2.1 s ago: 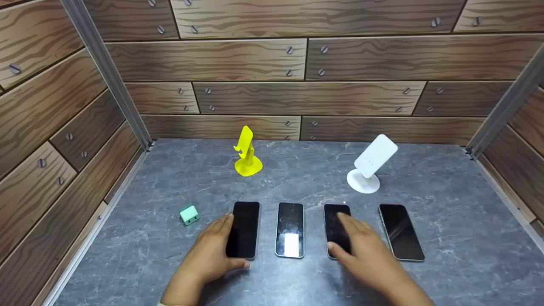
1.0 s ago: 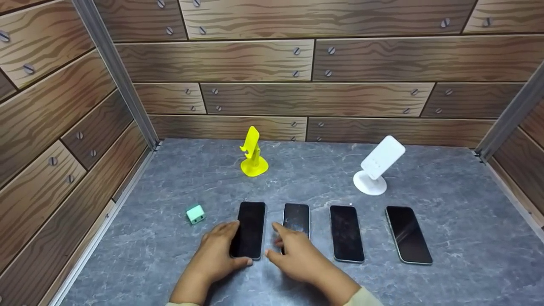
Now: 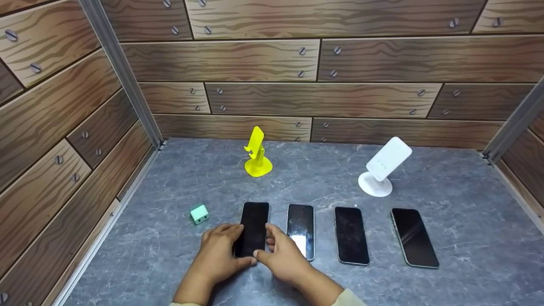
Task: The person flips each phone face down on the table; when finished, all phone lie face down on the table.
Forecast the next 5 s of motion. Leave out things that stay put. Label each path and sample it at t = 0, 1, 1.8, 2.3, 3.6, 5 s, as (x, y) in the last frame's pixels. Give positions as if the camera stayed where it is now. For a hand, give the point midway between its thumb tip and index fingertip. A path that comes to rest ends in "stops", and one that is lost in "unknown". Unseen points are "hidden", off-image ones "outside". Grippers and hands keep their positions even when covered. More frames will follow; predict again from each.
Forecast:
white triple-camera smartphone: (252, 229) (250, 227) (251, 228) (252, 228) (248, 234) (239, 231)
left hand: (259, 242) (257, 242) (255, 228) (264, 200) (258, 203) (237, 202)
right hand: (268, 238) (264, 248) (263, 245) (265, 242) (258, 241) (257, 244)

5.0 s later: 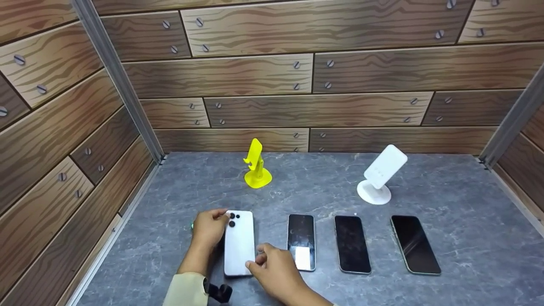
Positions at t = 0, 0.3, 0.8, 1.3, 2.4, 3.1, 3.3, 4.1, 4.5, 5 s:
left hand: (237, 214) (236, 212) (237, 212) (239, 215) (239, 220) (239, 221) (240, 221) (244, 222) (243, 222) (250, 224)
right hand: (258, 256) (257, 258) (257, 260) (256, 258) (255, 258) (255, 258) (255, 258) (276, 253) (311, 244) (318, 248)

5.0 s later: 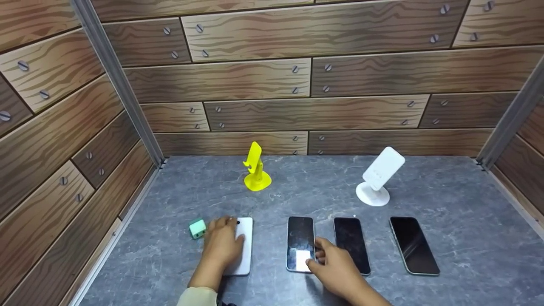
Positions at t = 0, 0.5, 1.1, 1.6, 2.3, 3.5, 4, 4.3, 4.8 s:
light blue smartphone: (300, 244) (300, 244) (300, 244) (301, 243) (297, 239) (294, 241) (288, 246) stops
left hand: (250, 227) (297, 251) (301, 254) (301, 254) (302, 254) (300, 214) (289, 221) stops
right hand: (317, 250) (319, 251) (317, 248) (320, 243) (312, 250) (304, 258) (296, 270) (294, 269) (305, 266)

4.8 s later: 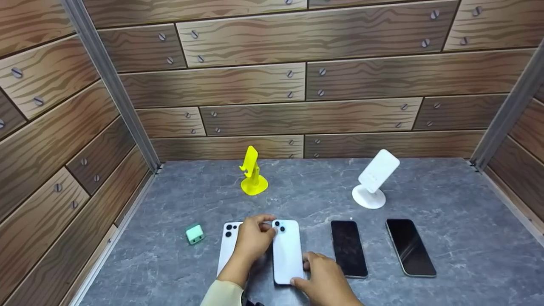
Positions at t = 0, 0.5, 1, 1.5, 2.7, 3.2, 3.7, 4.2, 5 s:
left hand: (284, 226) (284, 226) (288, 228) (287, 231) (290, 237) (292, 241) (291, 241) (291, 241) (336, 261)
right hand: (302, 270) (304, 270) (306, 266) (306, 264) (307, 264) (307, 265) (342, 251) (365, 255) (364, 255)

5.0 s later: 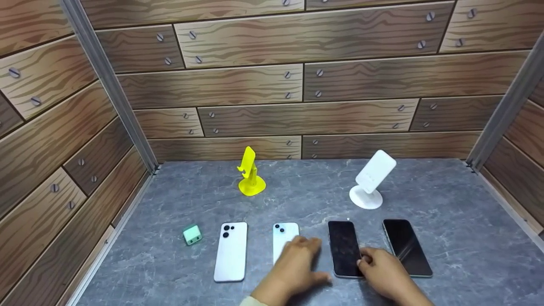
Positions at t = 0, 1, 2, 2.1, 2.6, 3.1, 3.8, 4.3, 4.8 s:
white dual-camera smartphone: (345, 249) (345, 247) (343, 244) (344, 244) (339, 244) (332, 247) (333, 249) (337, 246) (342, 249)
left hand: (333, 261) (346, 263) (343, 250) (341, 243) (336, 218) (331, 218) (327, 224) (329, 220) (335, 224)
right hand: (361, 256) (363, 254) (360, 259) (359, 259) (352, 262) (348, 267) (338, 274) (352, 264) (356, 264)

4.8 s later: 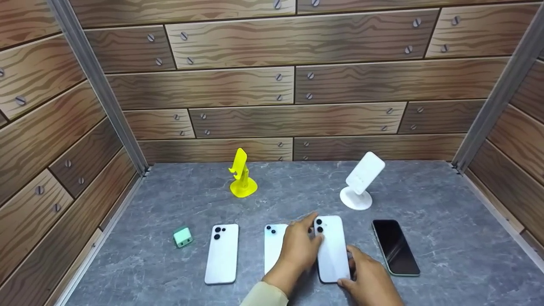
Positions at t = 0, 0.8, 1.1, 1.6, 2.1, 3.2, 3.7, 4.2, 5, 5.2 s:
left hand: (326, 225) (328, 237) (328, 238) (328, 242) (329, 242) unknown
right hand: (347, 264) (347, 266) (346, 268) (346, 270) (346, 271) (401, 256) (405, 268) stops

